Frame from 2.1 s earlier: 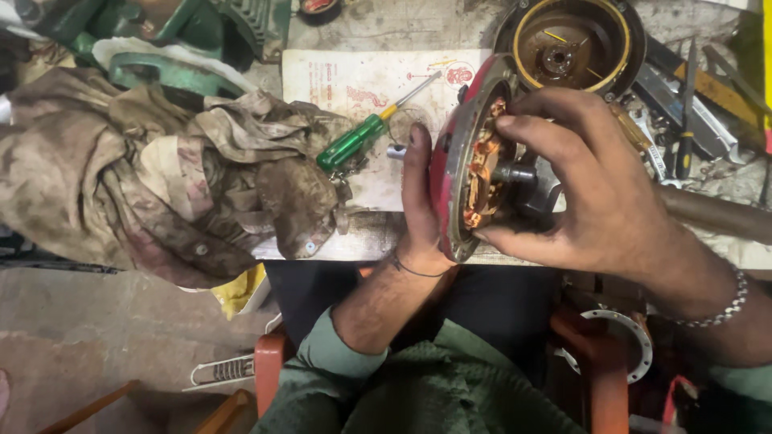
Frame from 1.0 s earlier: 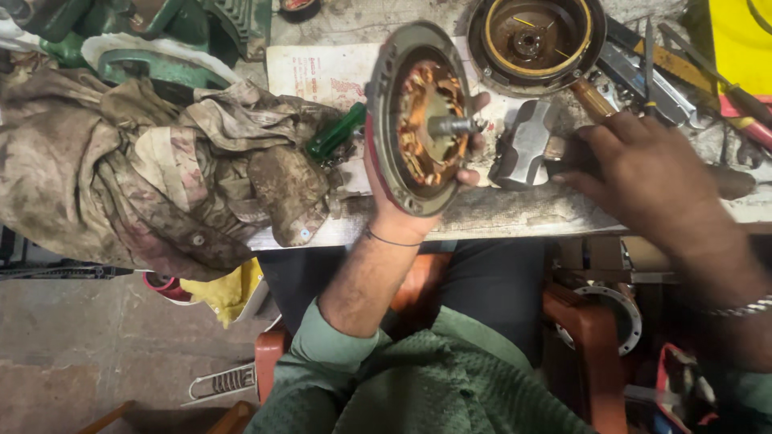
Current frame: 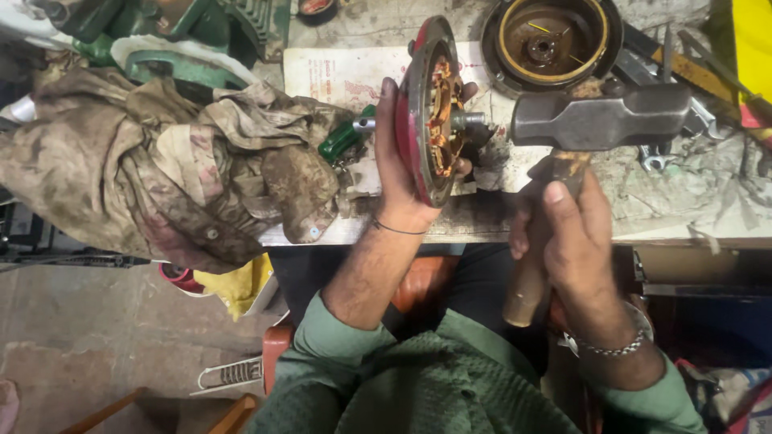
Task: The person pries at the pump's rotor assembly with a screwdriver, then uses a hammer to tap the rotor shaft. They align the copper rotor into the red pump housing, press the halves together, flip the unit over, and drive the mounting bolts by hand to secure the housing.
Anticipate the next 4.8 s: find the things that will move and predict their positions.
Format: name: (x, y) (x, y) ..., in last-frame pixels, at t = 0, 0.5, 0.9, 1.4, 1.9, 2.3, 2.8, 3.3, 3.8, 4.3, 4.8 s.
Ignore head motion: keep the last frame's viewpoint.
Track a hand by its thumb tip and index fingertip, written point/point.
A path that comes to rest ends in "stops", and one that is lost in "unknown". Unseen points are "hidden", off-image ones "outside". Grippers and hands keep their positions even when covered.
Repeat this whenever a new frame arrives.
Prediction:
red motor housing with copper-wound core and shaft: (433, 115) (419, 113) (413, 116) (404, 119) (408, 128) (427, 135) (431, 133) (414, 129) (407, 138) (416, 132) (419, 130)
steel hammer with wooden handle: (579, 151) (683, 244) (672, 255) (662, 259) (661, 150) (557, 167) (647, 276) (689, 260) (706, 264) (650, 138) (564, 156)
left hand: (378, 88)/(444, 63) (369, 93)/(431, 63) (347, 106)/(423, 66) (335, 103)/(417, 72) (342, 122)/(426, 81) (361, 113)/(427, 92) (359, 108)/(441, 81) (350, 107)/(435, 73) (341, 116)/(410, 87) (346, 109)/(433, 71) (341, 102)/(420, 74)
right hand: (548, 183)/(532, 176) (735, 226)/(721, 193) (718, 233)/(712, 200) (697, 225)/(686, 200) (626, 209)/(615, 192) (544, 218)/(533, 203) (648, 236)/(643, 212) (758, 265)/(734, 235) outside (602, 186)/(619, 154) (575, 190)/(574, 123)

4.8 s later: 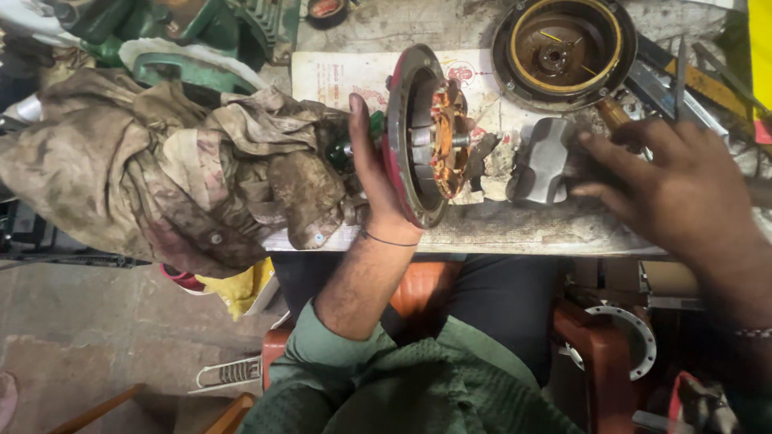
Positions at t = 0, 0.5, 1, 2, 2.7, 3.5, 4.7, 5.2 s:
red motor housing with copper-wound core and shaft: (426, 136) (444, 140) (460, 139) (434, 138) (428, 140) (420, 140) (411, 142) (408, 141)
dark metal rotor ring with yellow rim: (564, 46) (564, 46) (564, 46) (564, 46) (560, 43) (540, 36) (537, 51) (537, 51)
round dark metal end cover: (561, 53) (561, 53) (561, 53) (561, 53) (556, 50) (537, 40) (536, 59) (536, 59)
left hand: (348, 107)/(429, 80) (368, 104)/(455, 88) (396, 132)/(452, 90) (371, 154)/(428, 110) (363, 158)/(421, 110) (354, 168)/(410, 108) (344, 170)/(397, 108) (344, 173)/(397, 108)
right hand: (582, 200)/(583, 134) (468, 183)/(484, 84) (462, 200)/(495, 72) (628, 73)/(660, 44) (621, 52)/(639, 23) (604, 27)/(616, 13) unknown

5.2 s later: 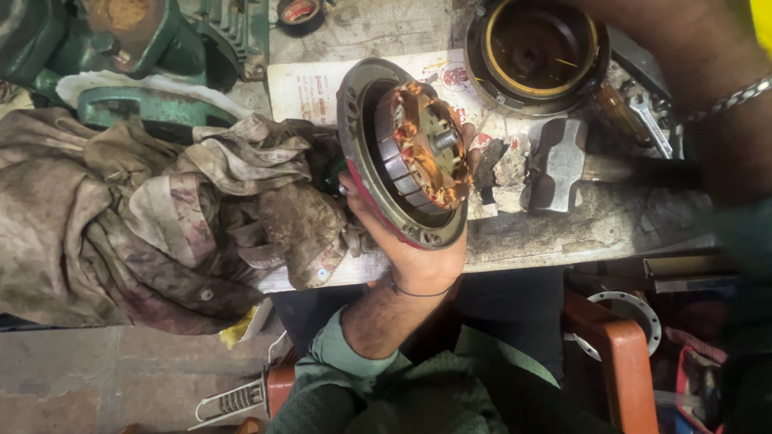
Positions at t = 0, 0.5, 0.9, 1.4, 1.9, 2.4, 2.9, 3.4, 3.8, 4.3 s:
right hand: (520, 18)/(534, 6) (567, 36)/(577, 17) (548, 60)/(567, 33) (543, 41)/(561, 23) (530, 22)/(541, 5) (471, 66)/(474, 47) (485, 68)/(488, 56) (507, 51)/(506, 40) (507, 62)/(501, 32) (491, 104)/(468, 55)

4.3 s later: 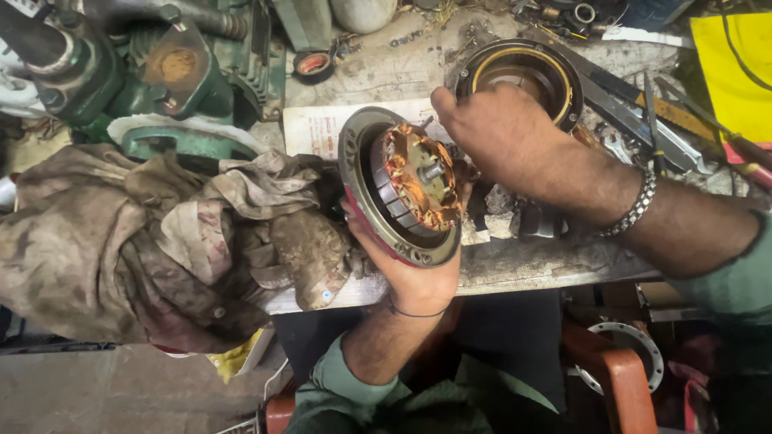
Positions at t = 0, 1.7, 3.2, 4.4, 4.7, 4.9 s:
dark metal rotor ring with yellow rim: (521, 89) (521, 89) (615, 122) (509, 96) (507, 96) (515, 92)
round dark metal end cover: (519, 94) (519, 94) (612, 62) (522, 84) (519, 91) (519, 91)
left hand: (338, 218)/(382, 149) (332, 220)/(382, 152) (324, 219)/(381, 146) (325, 227)/(379, 149) (325, 223)/(387, 146) (334, 207)/(404, 141)
right hand: (483, 143)/(460, 101) (553, 55)/(573, 29) (691, 93)/(679, 75) (530, 81)/(539, 49) (498, 128)/(519, 25) (482, 148)/(508, 30)

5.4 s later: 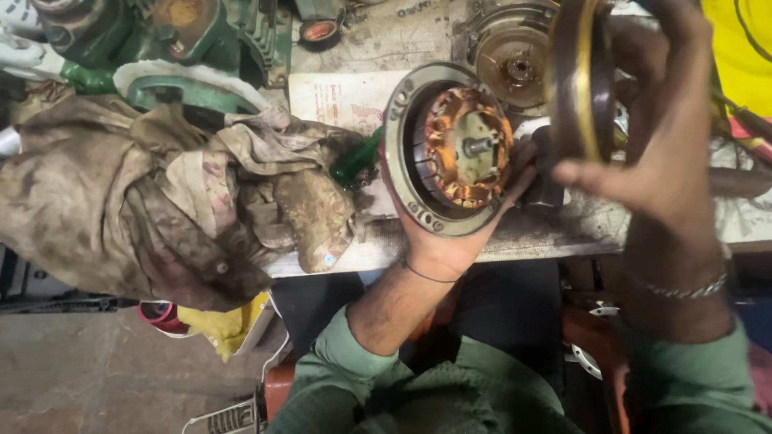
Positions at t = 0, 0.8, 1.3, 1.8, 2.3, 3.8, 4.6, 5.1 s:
red motor housing with copper-wound core and shaft: (449, 149) (479, 158) (472, 154) (468, 152) (469, 154) (475, 160) (475, 157) (465, 154)
dark metal rotor ring with yellow rim: (581, 82) (496, 163) (487, 158) (480, 159) (480, 157) (488, 159) (487, 159) (479, 156)
left hand: (384, 146)/(480, 114) (432, 157)/(486, 138) (440, 158)/(488, 132) (446, 144)/(505, 134) (412, 144)/(482, 128) (412, 151)/(480, 128) (403, 158)/(464, 126) (412, 147)/(498, 132)
right hand: (551, 171)/(650, 2) (465, 235)/(544, 92) (482, 260)/(544, 81) (485, 246)/(544, 93) (495, 244)/(512, 111) (488, 240)/(520, 118) (492, 240)/(518, 109) (540, 181)/(543, 186)

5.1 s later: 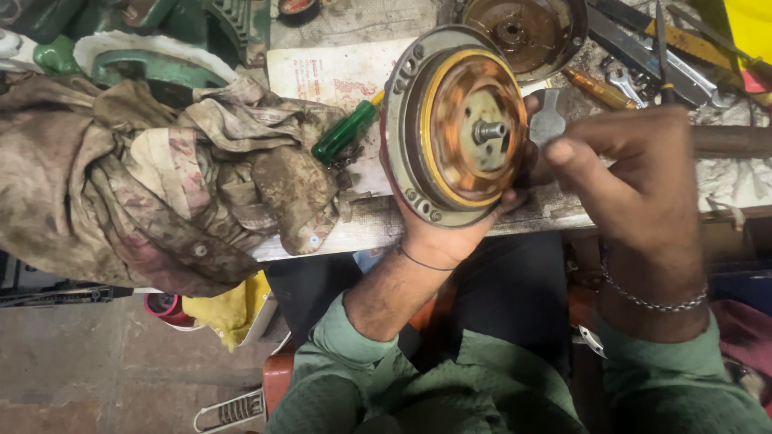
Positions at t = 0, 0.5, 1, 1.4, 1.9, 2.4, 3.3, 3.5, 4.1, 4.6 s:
red motor housing with copper-wound core and shaft: (456, 127) (469, 131) (444, 125) (425, 120) (412, 120) (416, 122) (437, 124) (449, 121) (499, 123) (457, 131)
steel hammer with wooden handle: (555, 130) (555, 130) (555, 130) (569, 136) (572, 139) (579, 132) (685, 34) (703, 47) stops
dark metal rotor ring with yellow rim: (470, 128) (481, 132) (458, 124) (437, 118) (426, 117) (430, 120) (449, 118) (464, 118) (511, 133) (463, 138)
left hand: (400, 122)/(489, 101) (407, 133)/(477, 104) (379, 120)/(479, 96) (373, 123)/(462, 95) (368, 127)/(454, 87) (354, 126)/(461, 87) (367, 121)/(473, 92) (376, 114)/(481, 93) (374, 125)/(485, 110) (424, 138)/(394, 91)
right hand: (534, 150)/(539, 157) (480, 224)/(505, 68) (559, 131)/(587, 117) (591, 162)/(603, 122) (599, 163)/(599, 133) (602, 151)/(613, 120) (700, 61)/(726, 29) (620, 61)/(635, 30) (602, 67)/(557, 62) (526, 82)/(511, 74)

